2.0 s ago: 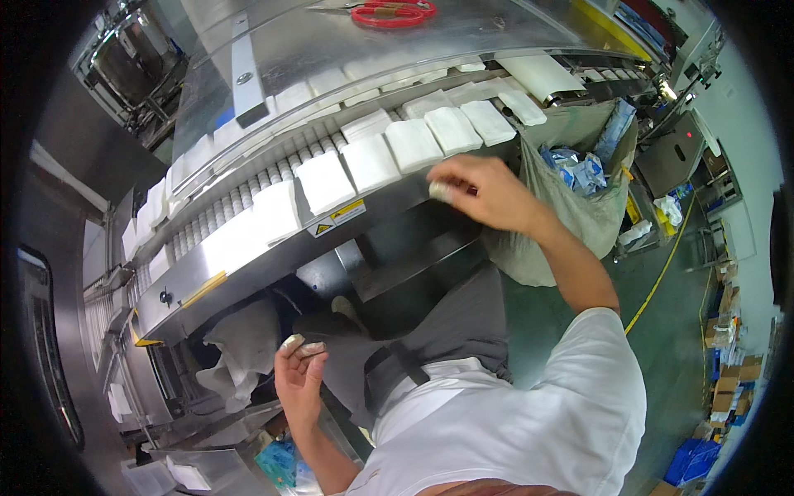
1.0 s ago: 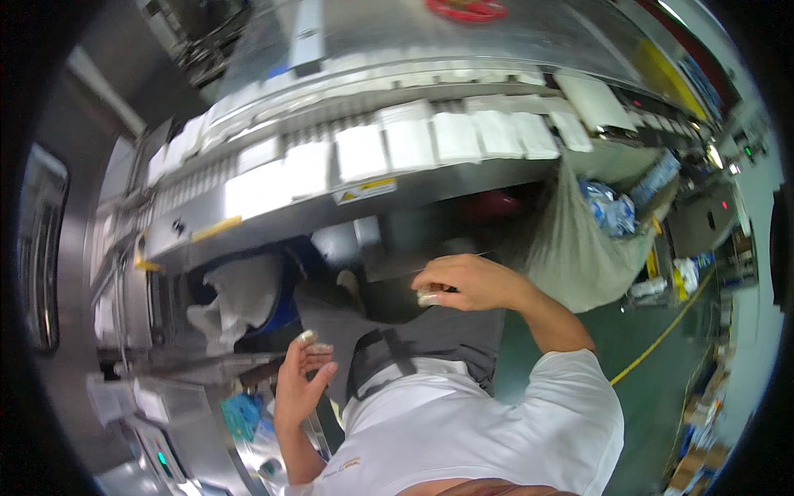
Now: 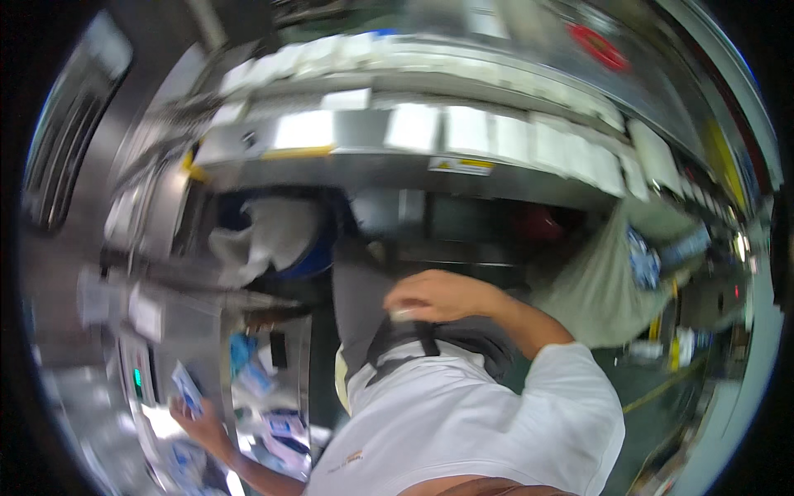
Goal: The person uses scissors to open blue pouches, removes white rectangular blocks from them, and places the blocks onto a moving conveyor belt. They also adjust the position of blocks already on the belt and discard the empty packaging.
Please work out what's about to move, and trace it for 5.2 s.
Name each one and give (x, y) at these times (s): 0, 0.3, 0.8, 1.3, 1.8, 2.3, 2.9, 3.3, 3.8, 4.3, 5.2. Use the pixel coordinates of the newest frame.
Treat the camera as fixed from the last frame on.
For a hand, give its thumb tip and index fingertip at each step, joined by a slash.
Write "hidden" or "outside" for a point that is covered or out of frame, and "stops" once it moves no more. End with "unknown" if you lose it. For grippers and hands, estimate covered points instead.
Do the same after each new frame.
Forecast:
red-handled scissors: (595, 46) (595, 46) (595, 46) (595, 46) (594, 46) (600, 246) (503, 309) (693, 148) (632, 78) stops
blue whale-print pouch: (187, 388) (357, 311) (429, 276) (411, 262) (410, 281) (400, 227) (434, 210) (442, 264) (451, 271) (482, 275) (500, 262)
left hand: (199, 398)/(172, 392) (346, 344)/(331, 299) (411, 315)/(370, 249) (420, 283)/(402, 259) (426, 313)/(411, 277) (423, 260)/(399, 224) (448, 247)/(427, 213) (445, 305)/(434, 263) (448, 312)/(443, 271) (452, 287)/(441, 247) (489, 237)/(487, 229)
right hand: (405, 317)/(392, 306) (365, 301)/(358, 295) (454, 275)/(452, 274) (458, 294)/(461, 283) (595, 52)/(608, 51) (585, 272)/(596, 236) (492, 325)/(501, 311) (699, 138)/(710, 121) (633, 76)/(640, 72) (500, 302)/(499, 294) (513, 299)/(519, 269)

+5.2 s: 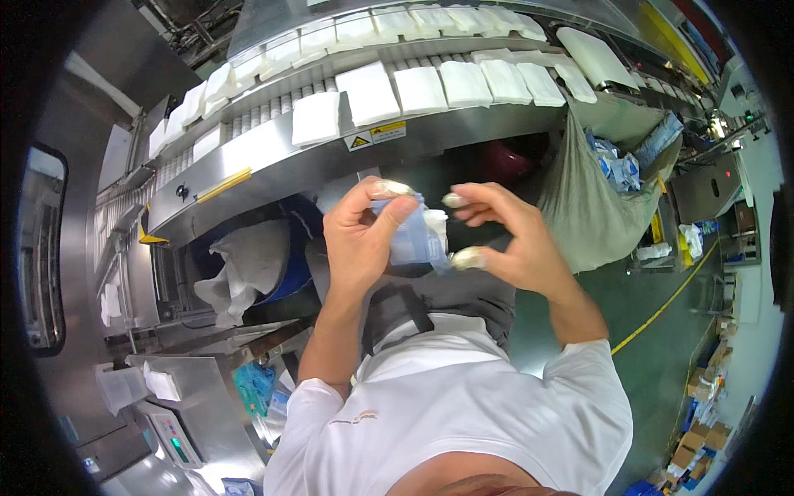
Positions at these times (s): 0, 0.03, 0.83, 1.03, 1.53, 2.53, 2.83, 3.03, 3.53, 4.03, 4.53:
blue whale-print pouch: (411, 233) (414, 234) (351, 282) (349, 299) (242, 195) (439, 199) (622, 152) (614, 144) hidden hidden hidden
white rectangular block: (435, 227) (440, 229) (451, 190) (414, 214) (272, 136) (282, 136) stops
left hand: (408, 204)/(404, 197) (416, 206)/(411, 200) (397, 195)/(420, 193) (392, 227)/(390, 215) (257, 139)/(251, 149) (384, 182)/(357, 146) (337, 251)/(327, 231) (268, 304)/(256, 294) (229, 354)/(215, 348) (242, 339)/(222, 329) (301, 301)/(278, 273)
right hand: (464, 259)/(459, 224) (458, 252)/(453, 218) (485, 163)/(469, 166) (440, 185)/(433, 178) (314, 151)/(296, 87) (454, 216)/(449, 212) (626, 152)/(626, 159) (618, 139)/(624, 132) (536, 40)/(541, 29) (520, 33)/(522, 26) (533, 30)/(520, 20)

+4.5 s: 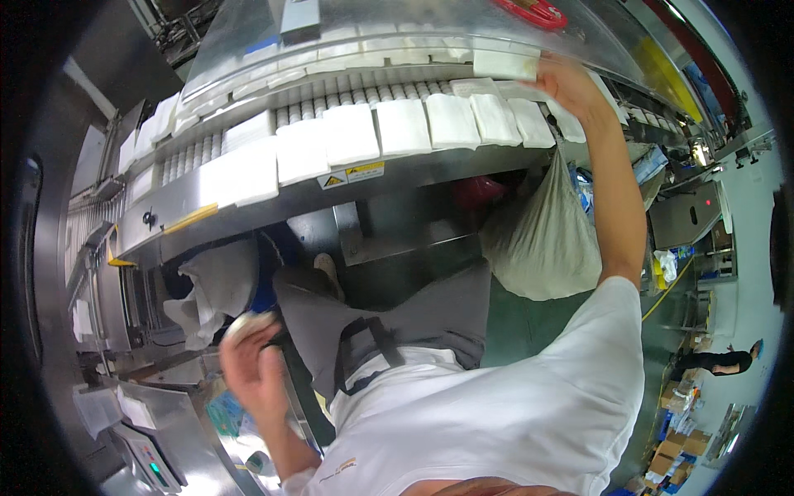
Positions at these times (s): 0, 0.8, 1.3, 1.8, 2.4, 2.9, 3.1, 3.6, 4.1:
white rectangular block: (506, 62) (413, 269) (391, 222) hidden hidden hidden hidden hidden hidden
white rectangular block: hidden hidden hidden (403, 90) (307, 115) (329, 89) (332, 53) hidden hidden
white rectangular block: hidden hidden hidden hidden hidden hidden hidden (258, 98) (258, 71)
left hand: (272, 350)/(248, 319) (389, 279)/(373, 249) (363, 218)/(344, 187) (303, 240)/(281, 206) (297, 319)/(278, 290) (297, 314)/(276, 285) (292, 311)/(270, 282) (283, 320)/(267, 296) (291, 326)/(274, 305)
right hand: (532, 64)/(519, 51) (461, 288)/(426, 236) (420, 220)/(404, 197) (456, 77)/(459, 77) (314, 102)/(332, 107) (335, 72)/(342, 78) (341, 49)/(342, 49) (275, 100)/(274, 84) (247, 97)/(259, 101)

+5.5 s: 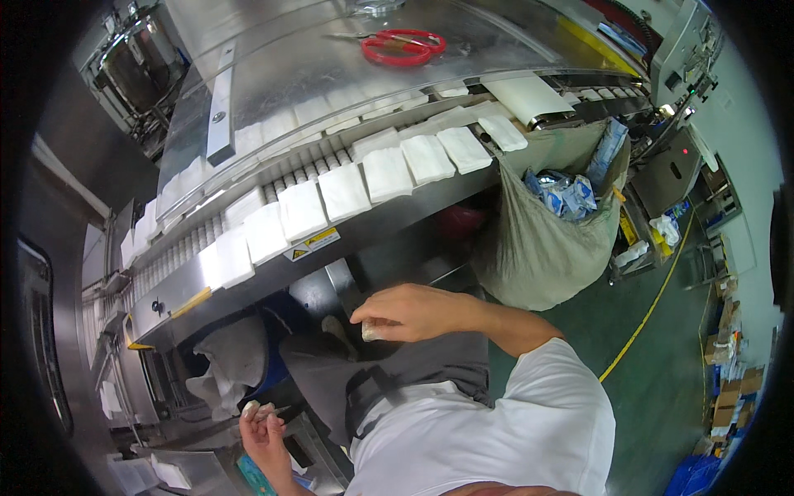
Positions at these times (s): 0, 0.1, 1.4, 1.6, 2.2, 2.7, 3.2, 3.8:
white rectangular block: hidden hidden hidden hidden (385, 297) (340, 325) (335, 329) (326, 306)
left hand: (271, 416)/(255, 403) (266, 419)/(251, 407) (274, 406)/(258, 394) (274, 402)/(258, 388) (379, 331)/(353, 285) (337, 343)/(314, 331) (333, 333)/(315, 320) (313, 308)/(304, 288)
right hand: (378, 336)/(363, 321) (376, 338)/(361, 323) (457, 103)/(464, 96) (470, 99)/(475, 92) (417, 305)/(382, 278) (372, 322)/(355, 295) (361, 332)/(349, 304) (345, 294)/(337, 276)

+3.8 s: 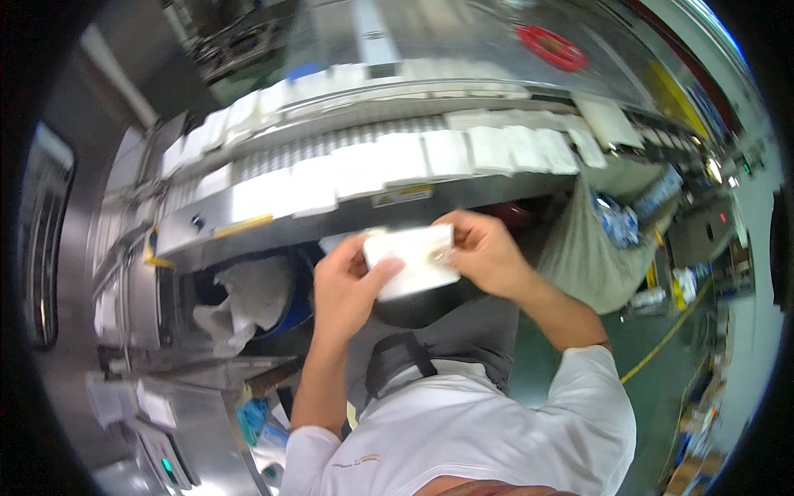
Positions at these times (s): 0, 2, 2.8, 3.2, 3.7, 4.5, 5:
white rectangular block: hidden (253, 165) (262, 266) (273, 283) (281, 293) (323, 243) (370, 113)
white rectangular block: hidden hidden (347, 134) (359, 117) (282, 97) hidden hidden
left hand: (400, 259)/(388, 237) (303, 319)/(285, 298) (254, 273)/(244, 257) (263, 294)/(248, 280) (276, 301)/(258, 282) (318, 250)/(291, 221) (295, 241)/(272, 218)
right hand: (435, 252)/(429, 233) (250, 153)/(259, 153) (353, 130)/(372, 128) (353, 101)/(355, 104) (288, 120)/(295, 127) (354, 249)/(345, 231) (392, 101)/(396, 114)

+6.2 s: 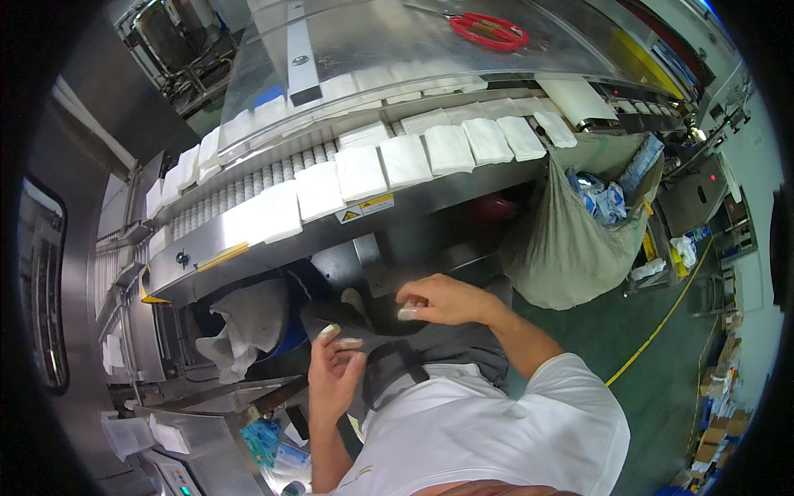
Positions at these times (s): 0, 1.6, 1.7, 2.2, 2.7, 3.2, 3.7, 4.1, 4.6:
red-handled scissors: (480, 30) (480, 30) (480, 30) (480, 30) (480, 30) (489, 43) (485, 337) (470, 350) (572, 65)
blue whale-print pouch: hidden outside outside (369, 379) (348, 377) (346, 365) (326, 313) (341, 303) (386, 343)
left hand: (363, 356)/(339, 330) outside outside (397, 421)/(388, 417) (393, 395)/(362, 374) (390, 391)/(358, 365) (372, 337)/(344, 314) (388, 327)/(353, 308) (424, 376)/(394, 347)
right hand: (408, 315)/(405, 302) (393, 383)/(386, 374) (383, 401)/(380, 392) (369, 374)/(356, 365) (471, 224)/(472, 179) (504, 48)/(522, 40) (486, 362)/(481, 336) (463, 373)/(467, 357) (566, 55)/(584, 50)

